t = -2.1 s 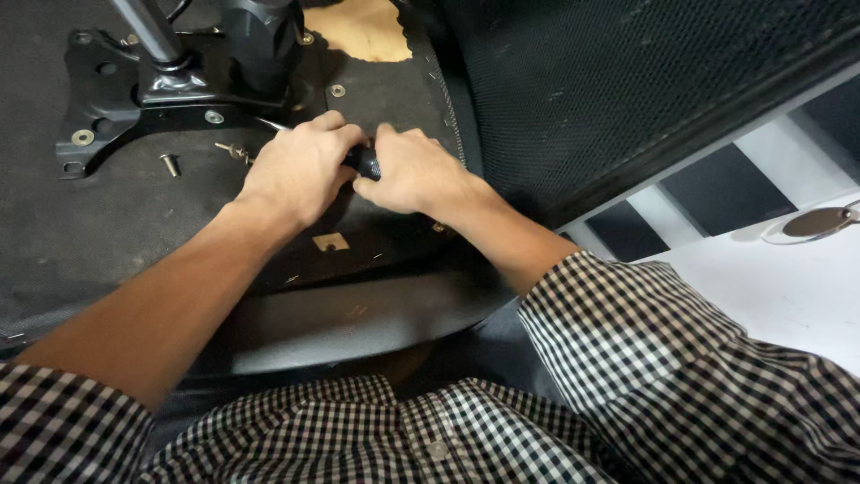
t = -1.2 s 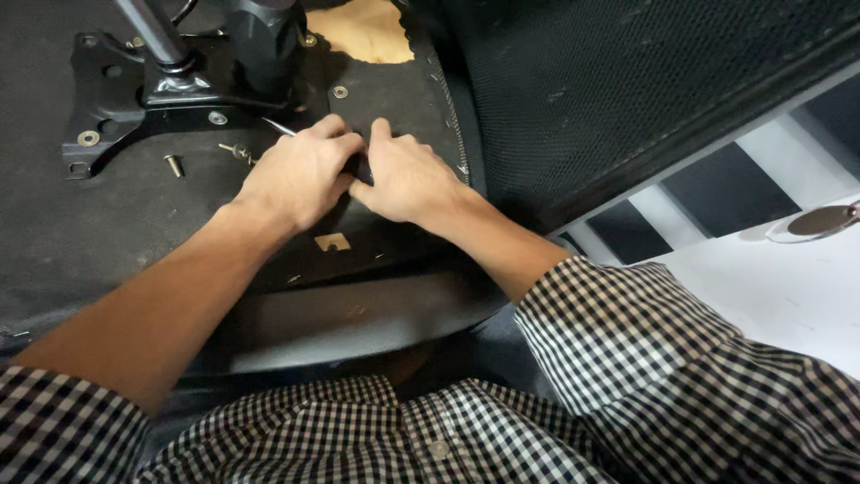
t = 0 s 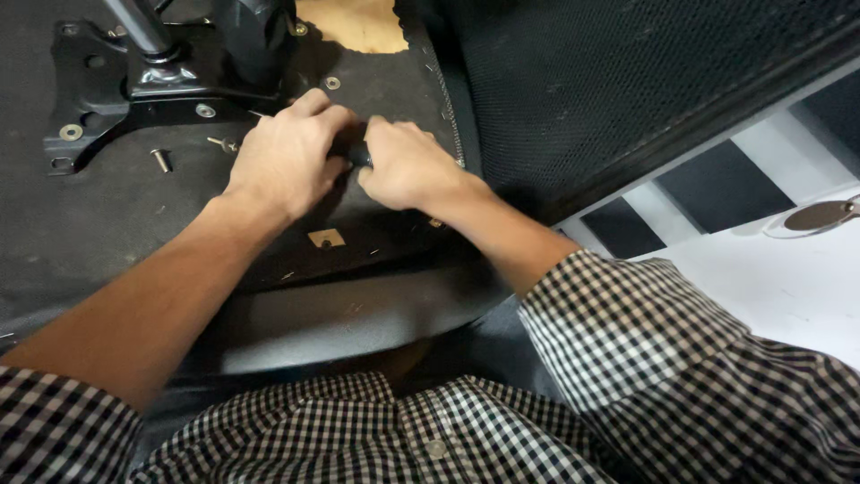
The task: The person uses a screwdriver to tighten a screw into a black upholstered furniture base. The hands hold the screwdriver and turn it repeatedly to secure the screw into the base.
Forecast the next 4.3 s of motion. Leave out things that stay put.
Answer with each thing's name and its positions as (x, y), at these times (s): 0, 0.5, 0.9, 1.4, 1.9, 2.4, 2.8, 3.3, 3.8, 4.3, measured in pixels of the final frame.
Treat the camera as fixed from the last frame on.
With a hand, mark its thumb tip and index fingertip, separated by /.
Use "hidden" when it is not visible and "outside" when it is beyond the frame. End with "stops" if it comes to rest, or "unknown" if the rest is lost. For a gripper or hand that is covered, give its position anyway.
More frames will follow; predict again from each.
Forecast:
left hand: (338, 169)/(348, 129) (340, 175)/(346, 146) (334, 176)/(345, 145) (325, 174)/(336, 146) (329, 172)/(339, 143) (333, 174)/(339, 143) (333, 173)/(342, 147) (331, 172)/(340, 146) (328, 169)/(342, 147) (340, 172)/(347, 143)
right hand: (362, 169)/(377, 137) (357, 184)/(373, 166) (348, 174)/(370, 146) (351, 184)/(361, 167) (354, 172)/(376, 159) (362, 176)/(371, 156) (353, 181)/(381, 167) (355, 189)/(380, 158) (360, 191)/(377, 158) (356, 184)/(372, 142)

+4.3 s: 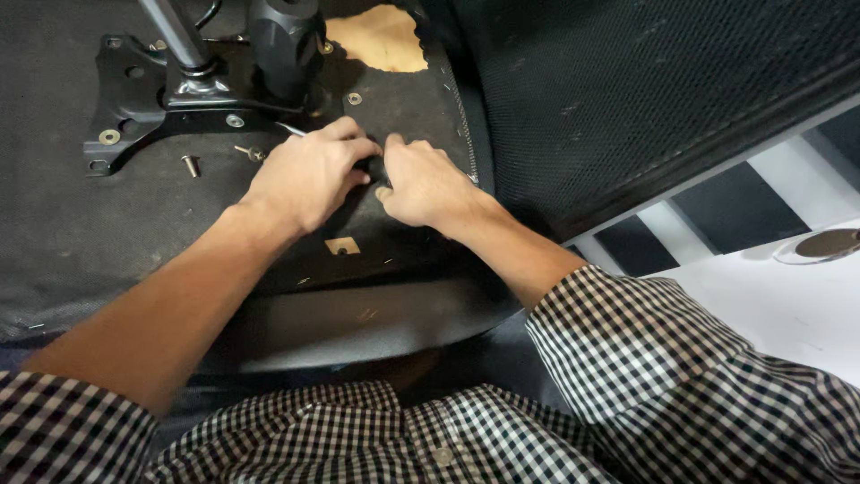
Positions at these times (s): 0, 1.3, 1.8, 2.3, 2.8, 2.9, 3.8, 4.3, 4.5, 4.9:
right hand: (379, 193)/(396, 154) (384, 197)/(391, 154) (381, 199)/(395, 149) (372, 190)/(394, 161) (375, 195)/(405, 164) (391, 199)/(404, 186) (392, 190)/(402, 155) (396, 186)/(401, 136) (382, 186)/(403, 151) (376, 188)/(404, 161)

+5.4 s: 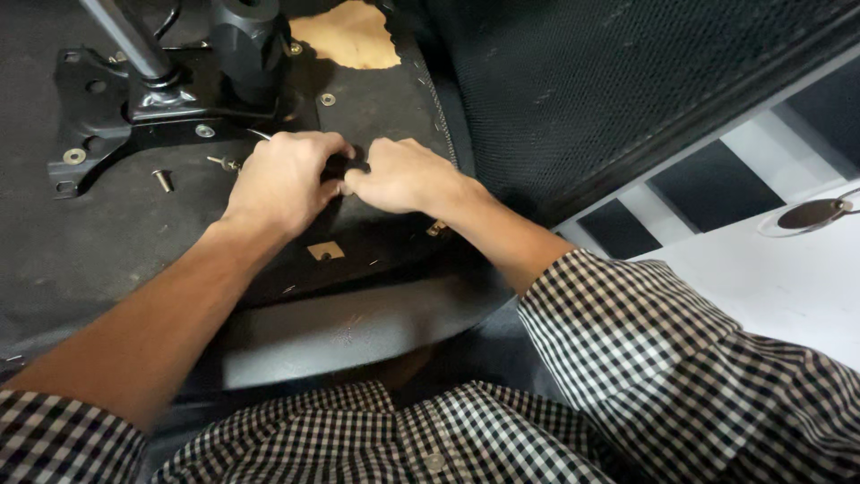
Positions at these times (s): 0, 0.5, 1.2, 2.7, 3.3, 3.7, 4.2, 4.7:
left hand: (340, 190)/(344, 156) (341, 188)/(339, 153) (345, 187)/(351, 156) (344, 185)/(343, 156) (350, 190)/(350, 158) (347, 189)/(349, 157) (346, 186)/(356, 144) (355, 196)/(363, 156)
right hand: (348, 180)/(376, 170) (353, 182)/(375, 169) (370, 193)/(378, 147) (353, 196)/(380, 183) (357, 191)/(374, 153) (371, 191)/(376, 173) (376, 197)/(383, 179) (351, 195)/(379, 148)

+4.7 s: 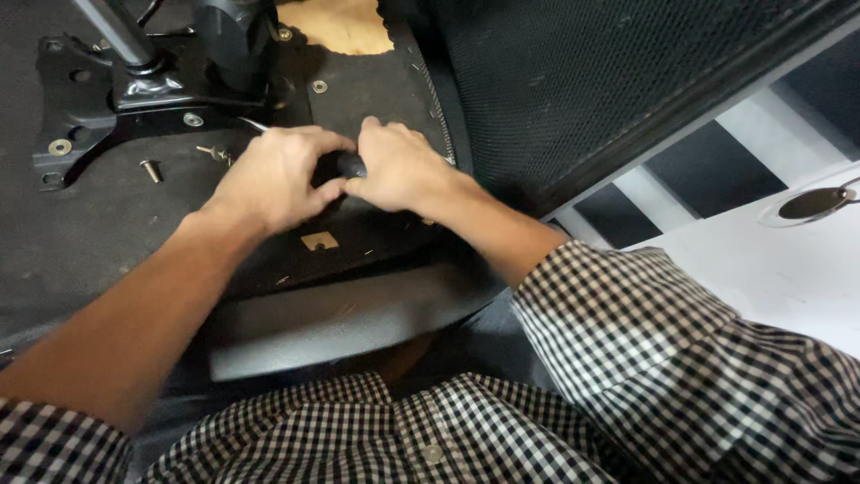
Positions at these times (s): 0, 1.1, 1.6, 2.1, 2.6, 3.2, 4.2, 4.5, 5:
left hand: (345, 189)/(351, 147) (331, 178)/(338, 145) (329, 183)/(342, 150) (333, 188)/(336, 150) (341, 193)/(341, 150) (341, 174)/(348, 138) (337, 178)/(339, 144) (347, 176)/(346, 142) (339, 182)/(347, 149)
right hand: (341, 187)/(368, 139) (344, 180)/(368, 146) (357, 181)/(371, 167) (340, 190)/(370, 164) (351, 192)/(369, 164) (368, 179)/(377, 130) (344, 181)/(368, 143) (361, 181)/(367, 131) (342, 183)/(369, 144)

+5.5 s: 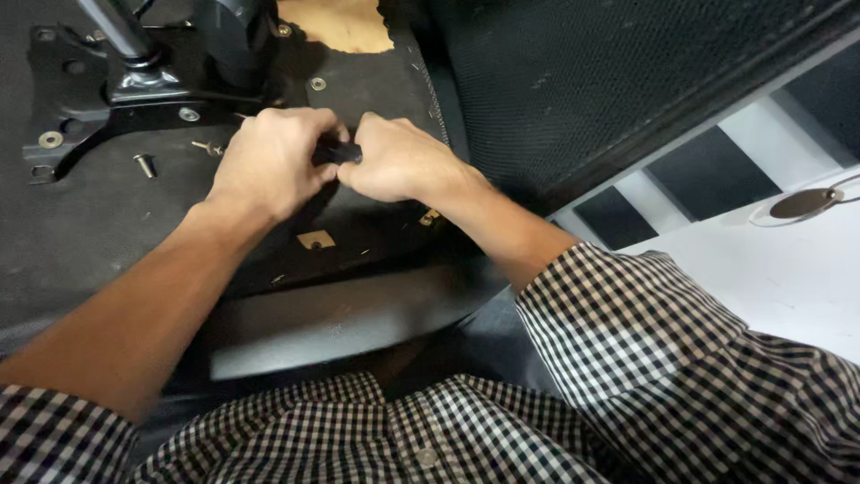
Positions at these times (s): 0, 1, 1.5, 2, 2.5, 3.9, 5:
left hand: (333, 173)/(335, 137) (352, 184)/(344, 137) (345, 181)/(342, 140) (346, 178)/(349, 139) (344, 179)/(340, 144) (340, 182)/(339, 148) (326, 190)/(334, 156)
right hand: (345, 178)/(375, 141) (356, 165)/(380, 146) (359, 185)/(365, 142) (363, 191)/(376, 170) (368, 179)/(366, 135) (355, 193)/(366, 140) (346, 198)/(373, 184)

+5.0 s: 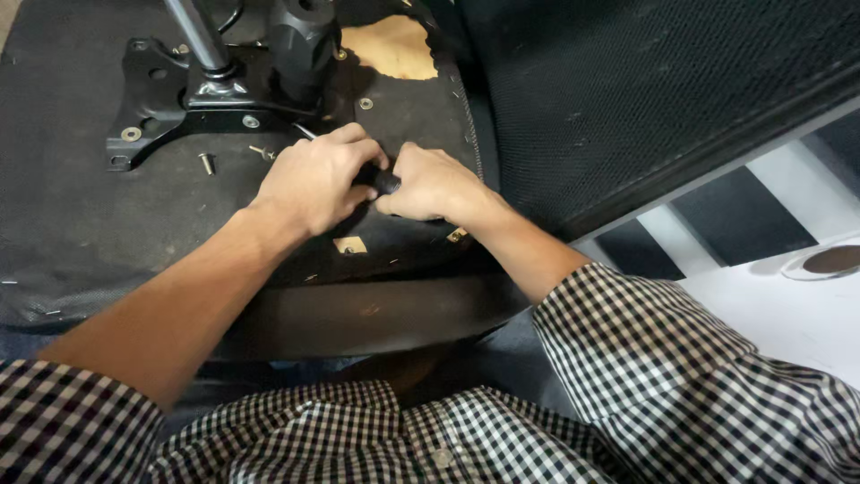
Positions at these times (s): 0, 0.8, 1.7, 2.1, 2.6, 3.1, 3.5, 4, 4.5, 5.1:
left hand: (365, 199)/(375, 167) (374, 196)/(389, 157) (375, 192)/(385, 149) (370, 196)/(379, 160) (375, 198)/(386, 157) (371, 195)/(378, 157) (373, 188)/(380, 145) (377, 194)/(378, 157) (369, 200)/(373, 161) (364, 196)/(365, 166)
right hand: (382, 208)/(408, 197) (391, 205)/(394, 204) (389, 202)/(411, 181) (389, 204)/(405, 187) (391, 215)/(413, 199) (390, 199)/(414, 202) (379, 195)/(402, 175) (379, 200)/(410, 184) (388, 210)/(406, 186) (388, 202)/(399, 179)

